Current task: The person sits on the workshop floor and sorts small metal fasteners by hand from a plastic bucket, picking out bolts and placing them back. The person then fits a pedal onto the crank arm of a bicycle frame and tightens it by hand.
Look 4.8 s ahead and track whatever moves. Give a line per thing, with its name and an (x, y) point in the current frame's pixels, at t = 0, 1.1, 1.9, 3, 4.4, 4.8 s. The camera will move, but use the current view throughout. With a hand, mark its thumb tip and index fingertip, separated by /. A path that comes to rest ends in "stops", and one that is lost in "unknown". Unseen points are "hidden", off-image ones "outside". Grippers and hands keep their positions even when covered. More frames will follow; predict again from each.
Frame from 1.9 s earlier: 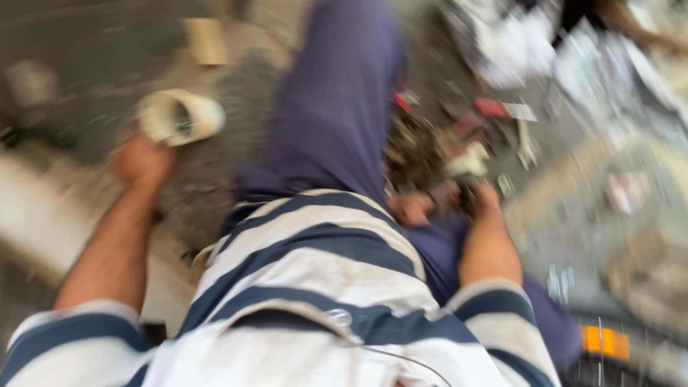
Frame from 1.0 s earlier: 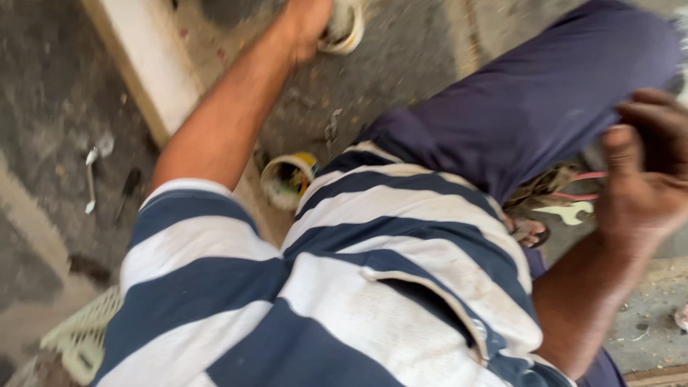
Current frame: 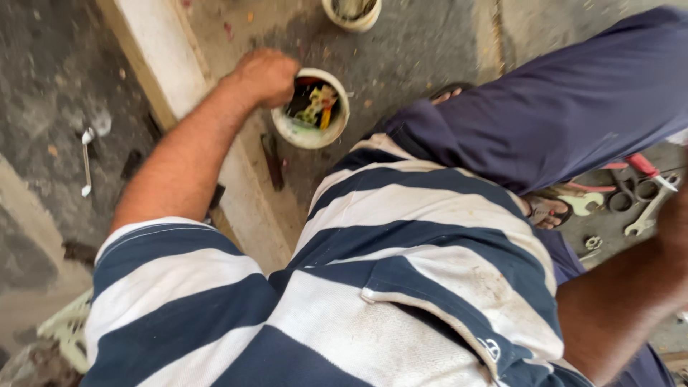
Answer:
white plastic bucket with yellow and green label: (310, 108) outside (671, 158) (648, 166) (642, 184) (644, 172)
red and yellow glue tube: (326, 111) outside hidden (562, 197) stops
flat brass-coloured multi-hole spanner: (313, 106) outside hidden hidden hidden hidden
left hand: (284, 87)/(288, 81) (687, 93)/outside (658, 121)/(675, 106) (645, 131)/(648, 119) (642, 142)/(656, 129) (642, 133)/(650, 122)
right hand: (626, 139)/(655, 127) outside (627, 150)/(660, 159) (609, 161)/(625, 144) (578, 143)/(576, 144) (627, 195)/(633, 199)

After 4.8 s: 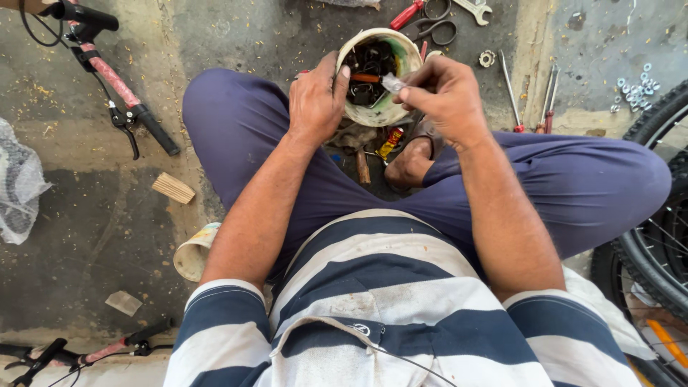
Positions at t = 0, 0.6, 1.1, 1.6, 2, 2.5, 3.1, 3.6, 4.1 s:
white plastic bucket with yellow and green label: (378, 76) (389, 84) (392, 74) (397, 92) (392, 87) (379, 93) (392, 101) (404, 109) (401, 108)
left hand: (346, 68)/(341, 56) (361, 70)/(351, 71) (342, 63)/(339, 45) (324, 64)/(355, 34) (324, 62)/(368, 56) (318, 62)/(362, 55) (333, 65)/(375, 64) (351, 66)/(394, 62) (346, 65)/(384, 72)
right hand: (401, 89)/(406, 83) (410, 91)/(404, 81) (445, 107)/(412, 50) (429, 141)/(423, 79) (435, 144)/(410, 98) (431, 127)/(422, 76) (378, 145)/(357, 122) (411, 148)/(420, 132) (407, 143)/(399, 123)

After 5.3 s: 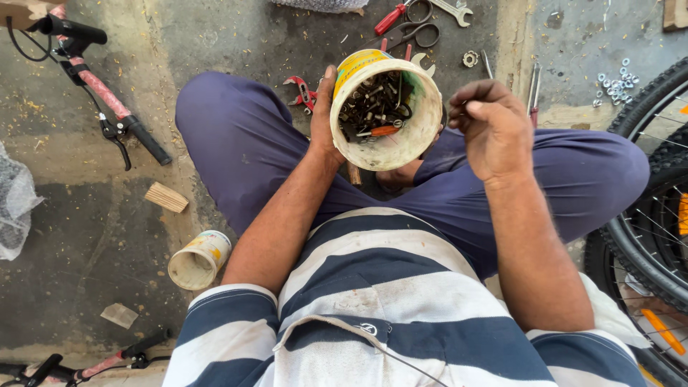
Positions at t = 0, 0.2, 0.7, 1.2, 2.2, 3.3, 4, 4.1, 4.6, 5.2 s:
white plastic bucket with yellow and green label: (385, 110) (388, 112) (369, 96) (387, 108) (387, 105) (395, 104) (393, 103) (392, 102) (381, 102) (391, 107)
left hand: (327, 71)/(363, 73) (332, 70)/(366, 76) (305, 70)/(350, 58) (328, 74)/(375, 74) (322, 73)/(369, 71) (333, 74)/(370, 71) (330, 73)/(367, 69) (329, 73)/(369, 68) (317, 74)/(363, 70) (329, 76)/(370, 74)
right hand: (473, 97)/(468, 88) (427, 108)/(432, 92) (411, 128)/(405, 154) (370, 122)/(374, 116) (372, 134)/(390, 126) (378, 96)/(383, 86) (394, 101)/(397, 96) (390, 104)/(394, 100) (386, 143)/(382, 120) (372, 96)/(381, 83)

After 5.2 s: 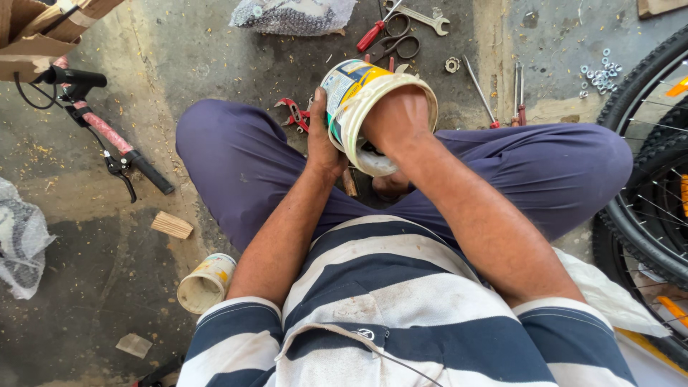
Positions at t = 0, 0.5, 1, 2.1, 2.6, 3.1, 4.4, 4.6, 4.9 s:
small metal bolt: hidden hidden hidden (399, 122) (423, 112) hidden hidden hidden hidden
left hand: (316, 92)/(355, 86) (322, 93)/(356, 88) (331, 91)/(362, 91) (315, 89)/(359, 83) (312, 90)/(357, 84) (314, 89)/(358, 82) (314, 87)/(357, 81) (310, 89)/(353, 81) (317, 91)/(360, 85)
right hand: (359, 106)/(366, 93) (356, 109)/(363, 86) (363, 113)/(364, 96) (402, 128)/(392, 122) (418, 119)/(420, 106) (400, 114)/(400, 103) (377, 120)/(370, 107) (374, 137)/(377, 133) (379, 145)/(383, 138)

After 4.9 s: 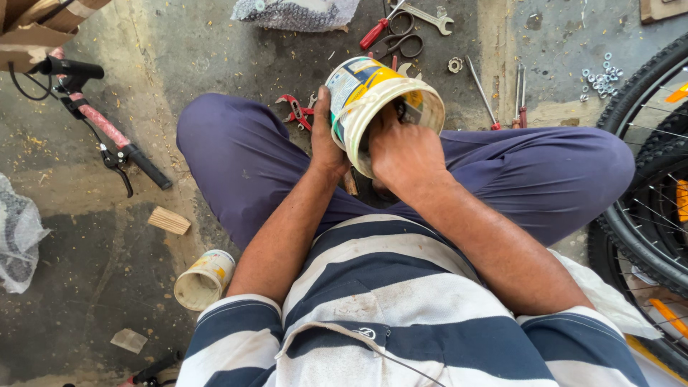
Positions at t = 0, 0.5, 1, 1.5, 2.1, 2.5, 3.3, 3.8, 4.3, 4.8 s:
white plastic bucket with yellow and green label: (384, 115) (386, 116) (386, 118) (387, 115) (373, 110) (377, 115) (371, 107) (388, 115) (388, 111) (383, 110)
left hand: (319, 90)/(363, 85) (321, 90)/(362, 87) (320, 87)/(368, 82) (323, 88)/(358, 84) (311, 88)/(357, 78) (314, 86)/(360, 79) (300, 89)/(352, 76) (319, 88)/(370, 85) (317, 86)/(370, 79) (309, 89)/(365, 81)
right hand: (381, 146)/(385, 139) (379, 162)/(387, 122) (375, 129)/(374, 123) (362, 99)/(366, 85) (397, 121)/(404, 104) (465, 102)/(456, 104) (420, 140)/(411, 152) (366, 126)/(372, 124) (385, 177)/(385, 149) (376, 147)/(366, 129)

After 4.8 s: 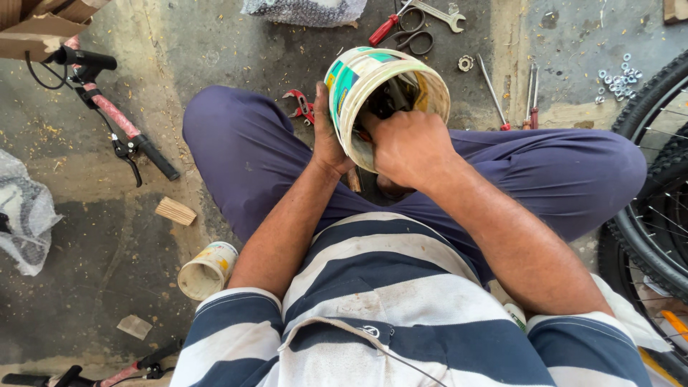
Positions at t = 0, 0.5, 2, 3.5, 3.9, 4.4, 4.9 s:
small metal bolt: hidden hidden hidden (427, 145) (451, 146) hidden hidden
left hand: (314, 86)/(370, 79) (317, 92)/(371, 86) (315, 97)/(368, 89) (307, 88)/(357, 77) (305, 90)/(357, 76) (312, 93)/(368, 84) (304, 97)/(353, 85)
right hand: (379, 146)/(370, 128) (365, 119)/(366, 96) (378, 126)/(378, 118) (433, 140)/(430, 141) (463, 139)/(456, 133) (373, 124)/(386, 119) (355, 165)/(354, 151)

